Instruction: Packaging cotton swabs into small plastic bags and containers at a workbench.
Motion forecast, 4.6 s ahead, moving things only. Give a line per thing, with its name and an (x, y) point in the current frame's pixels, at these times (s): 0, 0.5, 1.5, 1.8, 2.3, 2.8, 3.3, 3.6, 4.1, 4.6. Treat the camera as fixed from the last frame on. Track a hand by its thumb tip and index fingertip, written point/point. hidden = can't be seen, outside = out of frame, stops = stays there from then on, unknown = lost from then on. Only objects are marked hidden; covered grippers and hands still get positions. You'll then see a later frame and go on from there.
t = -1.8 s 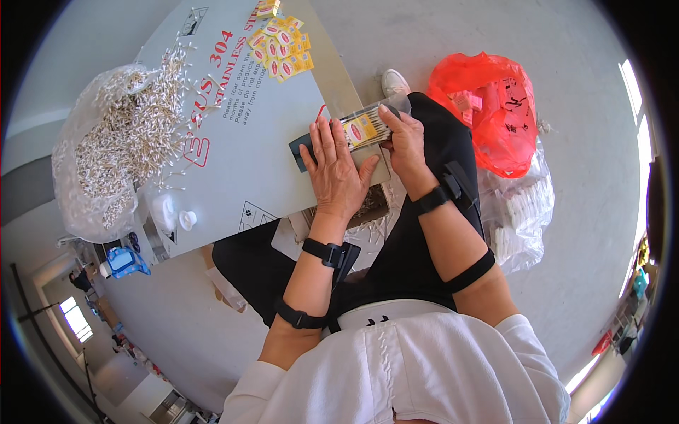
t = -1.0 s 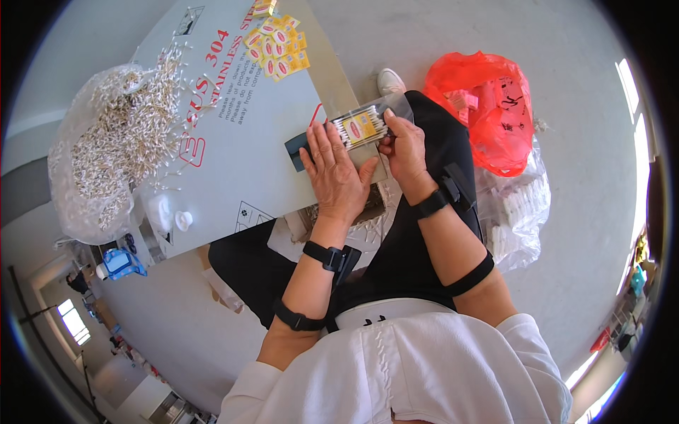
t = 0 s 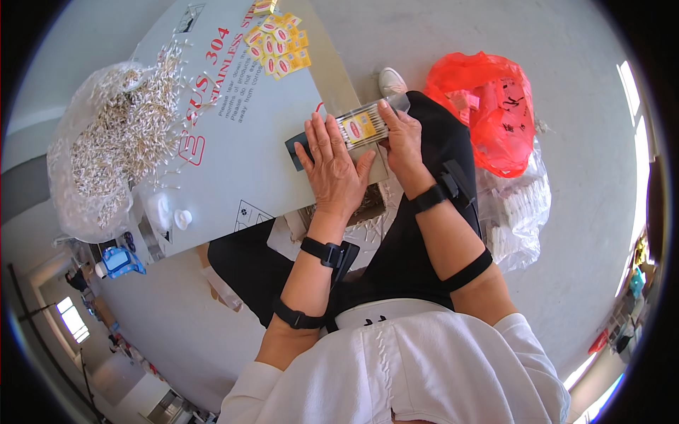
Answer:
left hand: (373, 152)/(329, 118) (372, 157)/(326, 123) (379, 164)/(333, 131) (377, 164)/(339, 128) (380, 162)/(343, 123) (377, 155)/(333, 120) (380, 158)/(344, 121) unknown
right hand: (380, 103)/(375, 110) (383, 105)/(376, 115) (383, 115)/(387, 128) (380, 118)/(383, 128) (384, 107)/(380, 118) (381, 105)/(378, 115) (381, 106)/(378, 117) (382, 104)/(378, 114) (415, 96)/(422, 90) (301, 155)/(298, 152)

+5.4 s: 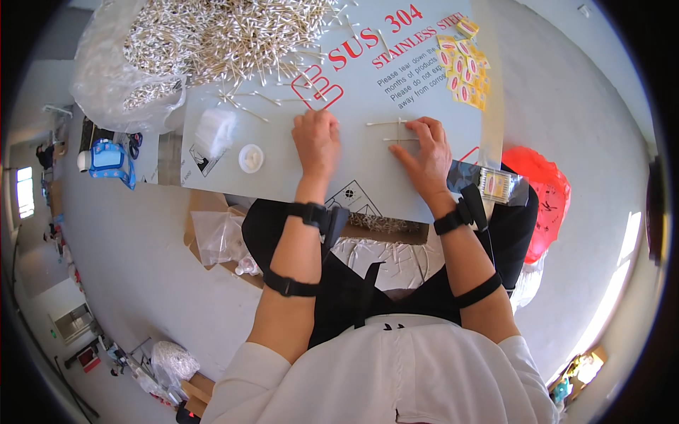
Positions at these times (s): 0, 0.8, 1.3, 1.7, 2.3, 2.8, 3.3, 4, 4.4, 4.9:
small bunch of cotton swabs: (390, 129) (389, 130) (389, 132) (388, 145) (401, 143) (398, 155) (393, 157) (394, 156) (386, 157) (409, 146)
left hand: (338, 129)/(333, 125) (308, 86)/(285, 66) (343, 80)/(342, 64) (355, 109)/(356, 99) (366, 127)/(375, 107) (390, 116)/(383, 100) (372, 106)/(370, 89) (372, 164)/(367, 146) (380, 171)/(375, 164) (423, 174)/(415, 132)
right hand: (401, 146)/(412, 127) (407, 139)/(409, 129) (407, 138)/(409, 132) (406, 145)/(406, 142) (415, 168)/(417, 154) (410, 167)/(409, 153) (411, 168)/(411, 156) (410, 167)/(411, 143) (402, 169)/(398, 142) (440, 164)/(442, 142)

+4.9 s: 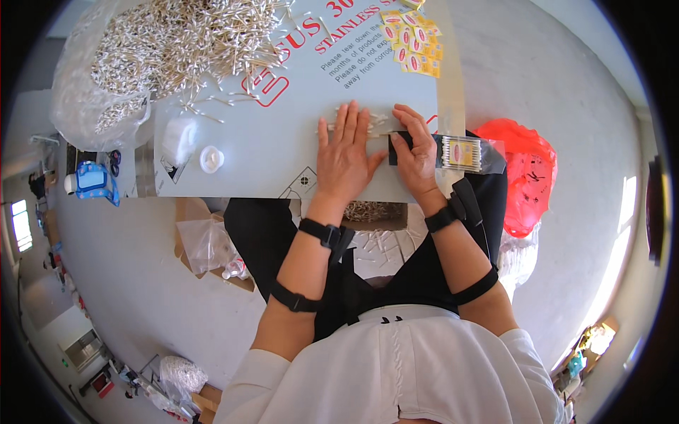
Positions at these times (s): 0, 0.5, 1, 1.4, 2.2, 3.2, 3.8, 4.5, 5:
small bunch of cotton swabs: (362, 125) (365, 131) (359, 133) (359, 133) (360, 127) (361, 131) (357, 129) (364, 144) (375, 141)
left hand: (382, 152)/(366, 110) (381, 156)/(372, 116) (352, 161)/(352, 150) (355, 168)/(358, 164) (338, 141)/(339, 139) (334, 131)/(333, 123) (321, 110)/(319, 106) (362, 113)/(360, 108) (388, 155)/(371, 112)
right hand: (397, 139)/(394, 115) (402, 132)/(402, 114) (386, 154)/(389, 147) (400, 137)/(403, 136) (379, 135)/(381, 133) (383, 166)/(389, 153) (381, 123)/(381, 120) (380, 138)/(377, 135) (416, 128)/(416, 120)

